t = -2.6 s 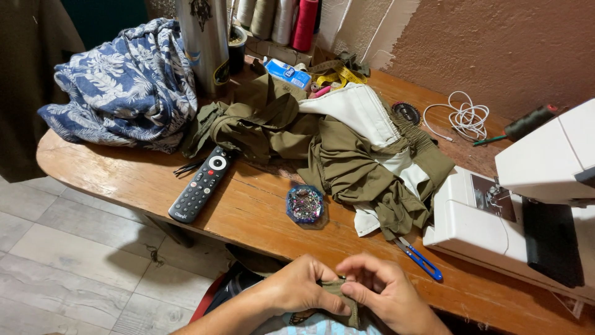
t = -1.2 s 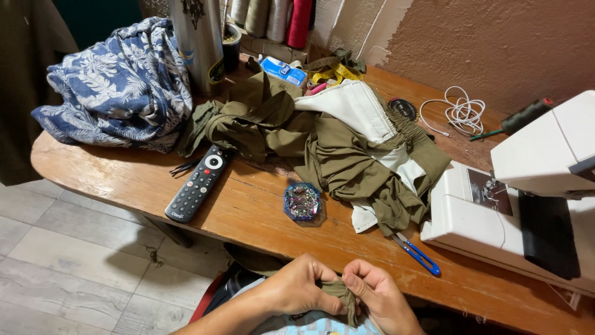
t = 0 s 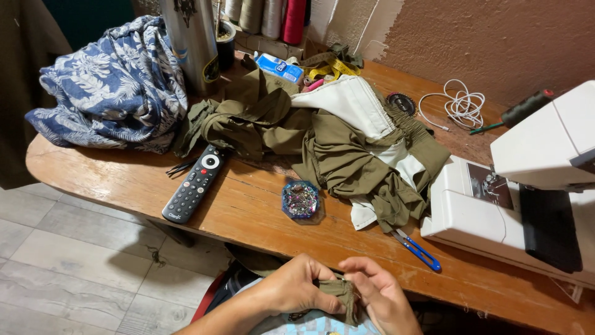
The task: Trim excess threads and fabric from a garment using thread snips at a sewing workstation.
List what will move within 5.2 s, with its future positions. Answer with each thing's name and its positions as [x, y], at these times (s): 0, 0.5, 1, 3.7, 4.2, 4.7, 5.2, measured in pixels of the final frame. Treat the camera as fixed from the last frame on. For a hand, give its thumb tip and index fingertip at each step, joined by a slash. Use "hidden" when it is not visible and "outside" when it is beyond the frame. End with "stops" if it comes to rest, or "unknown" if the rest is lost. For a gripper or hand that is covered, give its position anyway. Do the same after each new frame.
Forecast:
olive green fabric band with white label: [341, 298] [340, 301] [338, 291] [373, 273] [381, 272] [364, 289] [332, 303]
left hand: [345, 311]/[342, 304] [340, 286]/[345, 290] [341, 271]/[344, 277] [257, 247]/[250, 254] [250, 281]/[257, 266] [304, 258]/[308, 253] [357, 296]/[360, 284]
right hand: [353, 276]/[341, 266] [352, 288]/[341, 273] [351, 297]/[349, 250] unknown

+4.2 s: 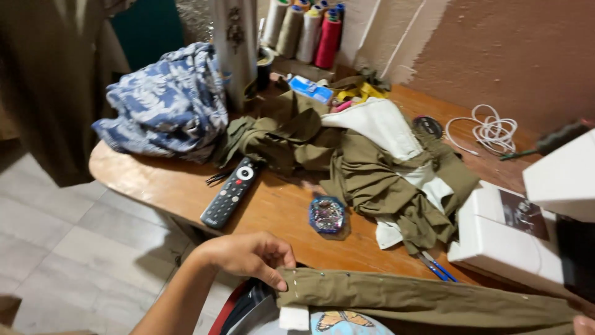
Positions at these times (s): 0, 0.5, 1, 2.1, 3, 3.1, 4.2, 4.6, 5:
olive green fabric band with white label: [414, 300] [399, 312] [363, 323] [380, 297] [369, 290] [367, 288] [376, 287] [382, 288] [383, 286]
blue thread snips: [439, 269] [439, 269] [439, 269] [439, 269] [439, 269] [439, 269] [451, 279] [453, 285] [454, 288]
left hand: [283, 289]/[290, 275] [340, 273]/[344, 269] [392, 318]/[394, 308] [362, 277]/[361, 277] [349, 263]/[344, 266] [351, 259]/[346, 264] [340, 297]/[347, 279] [357, 292]/[374, 251] [359, 286]/[369, 234]

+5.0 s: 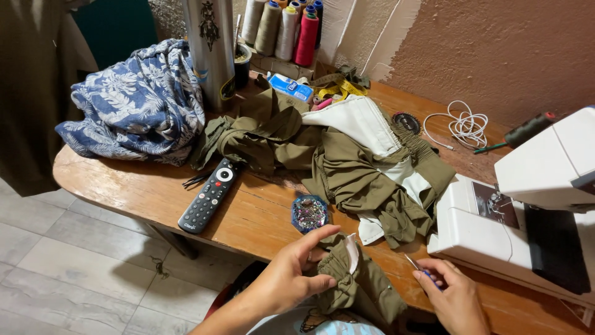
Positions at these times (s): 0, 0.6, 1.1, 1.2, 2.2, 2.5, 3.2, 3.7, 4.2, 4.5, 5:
olive green fabric band with white label: [358, 280] [342, 267] [342, 266] [341, 268] [353, 272] [354, 271] [355, 271] [355, 271] [349, 271] stops
blue thread snips: [425, 273] [373, 290] [364, 301] [364, 301] [365, 318] [366, 316] [364, 313] [363, 313] [376, 297] [369, 296] [378, 291]
left hand: [334, 283]/[341, 229] [326, 274]/[327, 240] [336, 272]/[325, 283] [335, 275]/[326, 282] [338, 280]/[331, 287] [337, 279]/[329, 285] [339, 279]/[331, 286] [340, 280]/[332, 287] [339, 279]/[330, 286] [340, 281]/[330, 288] [335, 276]/[326, 280]
right hand: [416, 275]/[416, 267] [350, 285]/[352, 287] [340, 294]/[344, 291] [341, 293]/[345, 293] [361, 290]/[339, 316] [361, 290]/[348, 318] [356, 290]/[346, 319] [354, 289]/[350, 318] [357, 288]/[355, 294] [347, 288]/[340, 283] [358, 283]/[362, 291]

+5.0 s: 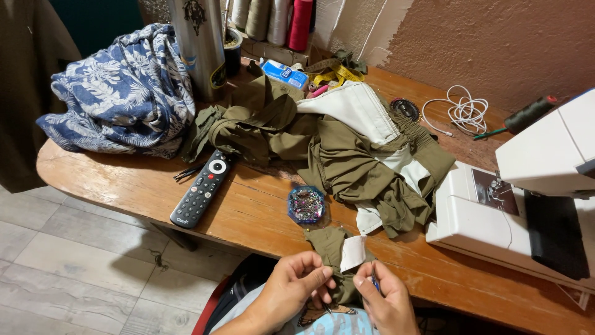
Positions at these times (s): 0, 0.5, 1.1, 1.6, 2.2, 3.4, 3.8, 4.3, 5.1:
blue thread snips: [376, 284] [370, 287] [380, 307] [359, 308] [358, 308] [358, 304] [358, 304] [358, 305] [367, 287]
left hand: [332, 270]/[323, 274] [343, 279]/[328, 284] [335, 277]/[327, 281] [334, 274]/[326, 280] [334, 274]/[327, 280] [335, 276]/[326, 282] [336, 276]/[325, 282] [337, 277]/[326, 283] [328, 276]/[323, 277]
right hand: [356, 276]/[360, 284] [351, 281]/[354, 289] [376, 281]/[356, 288] [354, 286]/[341, 308] [353, 284]/[340, 306] [352, 279]/[340, 301] [350, 279]/[341, 302] [349, 278]/[343, 302] [348, 278]/[352, 288]

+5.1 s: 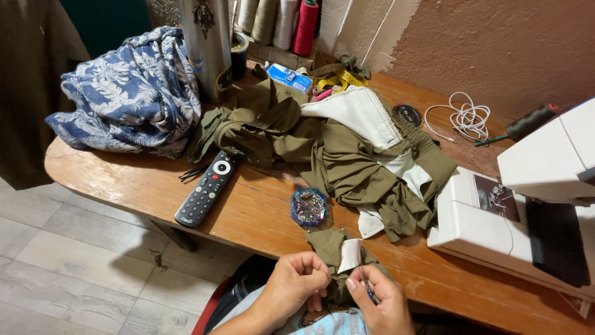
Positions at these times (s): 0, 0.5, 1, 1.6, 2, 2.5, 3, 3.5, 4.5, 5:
blue thread snips: [368, 289] [368, 292] [367, 294] [360, 312] [357, 311] [358, 310] [358, 311] [358, 312] [369, 315] [373, 290]
left hand: [330, 278]/[324, 279] [342, 279]/[330, 283] [337, 282]/[329, 284] [334, 279]/[326, 282] stops
right hand: [349, 280]/[353, 290] [349, 284]/[351, 290] [348, 285]/[349, 289] [354, 288]/[346, 314] [354, 288]/[343, 312] [353, 288]/[343, 311] [351, 287]/[343, 312] [350, 287]/[344, 312] [358, 284]/[351, 302] [353, 282]/[356, 288]

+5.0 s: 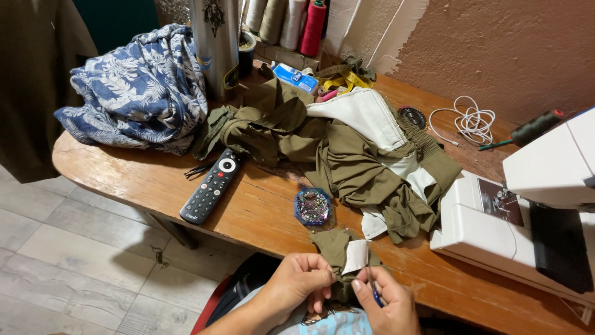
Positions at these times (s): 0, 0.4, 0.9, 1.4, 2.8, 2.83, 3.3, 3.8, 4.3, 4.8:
blue thread snips: [375, 290] [371, 294] [374, 311] [362, 309] stops
left hand: [336, 277]/[329, 281] [345, 273]/[330, 276] [341, 270]/[327, 272] [340, 271]/[324, 272] [338, 270]/[321, 272] stops
right hand: [356, 282]/[358, 288] [352, 288]/[354, 290] [372, 286]/[355, 304] [359, 283]/[347, 308] [354, 281]/[346, 306] [354, 282]/[345, 305] [354, 281]/[349, 303] stops

